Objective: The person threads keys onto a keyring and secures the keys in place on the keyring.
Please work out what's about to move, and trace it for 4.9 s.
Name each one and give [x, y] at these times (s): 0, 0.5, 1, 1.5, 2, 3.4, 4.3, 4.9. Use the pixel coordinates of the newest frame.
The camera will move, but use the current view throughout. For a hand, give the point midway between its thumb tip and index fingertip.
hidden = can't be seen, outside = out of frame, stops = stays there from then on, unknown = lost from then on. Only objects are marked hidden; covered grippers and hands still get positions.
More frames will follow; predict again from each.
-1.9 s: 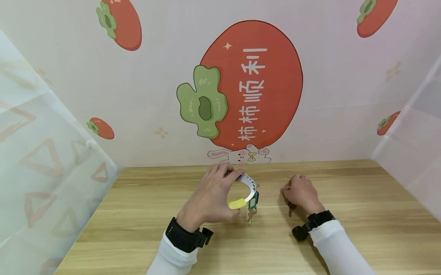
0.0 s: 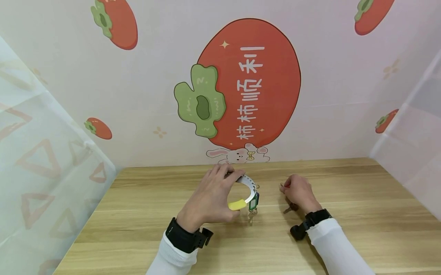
key with red tag: [291, 204] [292, 200] [289, 184] [287, 181] [284, 180] [281, 179] [278, 186] [278, 183]
right hand: [280, 190] [280, 187] [280, 183] [277, 181] [272, 182] [270, 180] [266, 178] [262, 173]

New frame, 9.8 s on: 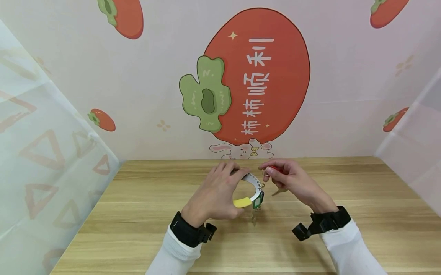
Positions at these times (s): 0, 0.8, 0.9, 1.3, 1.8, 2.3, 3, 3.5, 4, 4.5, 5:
right hand: [261, 171] [264, 168] [264, 168] [260, 171] [260, 168] [262, 167] [259, 171] [262, 165] stops

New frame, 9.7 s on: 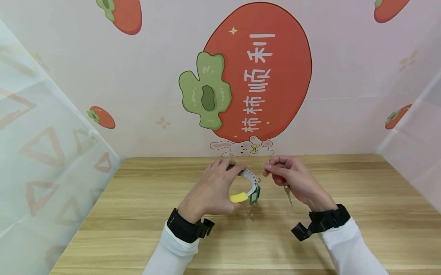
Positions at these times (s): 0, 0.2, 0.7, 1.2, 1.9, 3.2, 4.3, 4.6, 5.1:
right hand: [264, 169] [266, 167] [264, 169] [265, 173] [260, 177] [258, 179] stops

